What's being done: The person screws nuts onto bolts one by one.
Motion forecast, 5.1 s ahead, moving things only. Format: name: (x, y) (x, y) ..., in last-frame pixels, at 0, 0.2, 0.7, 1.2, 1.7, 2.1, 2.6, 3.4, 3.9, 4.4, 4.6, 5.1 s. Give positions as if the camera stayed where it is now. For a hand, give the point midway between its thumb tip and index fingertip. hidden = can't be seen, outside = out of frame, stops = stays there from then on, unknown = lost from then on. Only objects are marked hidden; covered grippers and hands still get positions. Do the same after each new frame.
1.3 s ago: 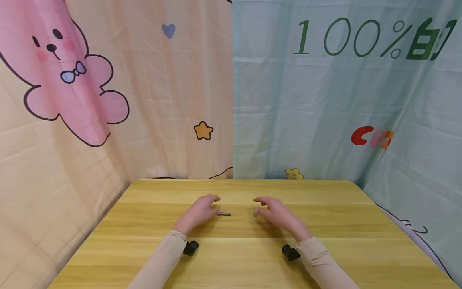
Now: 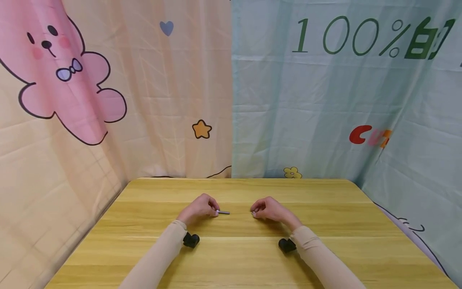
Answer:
silver metal bolt: (224, 213) (223, 213) (223, 211) (224, 207) (223, 200) (224, 197) (225, 194) (227, 189) (230, 186) (234, 186) (236, 186) (240, 185)
small silver hex nut: (253, 213) (253, 212) (253, 212) (253, 212) (252, 211) (254, 209) (256, 205) (255, 192) (254, 188) (252, 187) (250, 186) (247, 186)
left hand: (217, 214) (216, 214) (216, 214) (216, 210) (216, 201) (217, 198) (218, 196) (220, 191) (223, 188) (228, 187) stops
right hand: (251, 215) (251, 215) (251, 215) (251, 215) (251, 214) (251, 212) (254, 206) (252, 193) (252, 189) (250, 188) (249, 187) (245, 187)

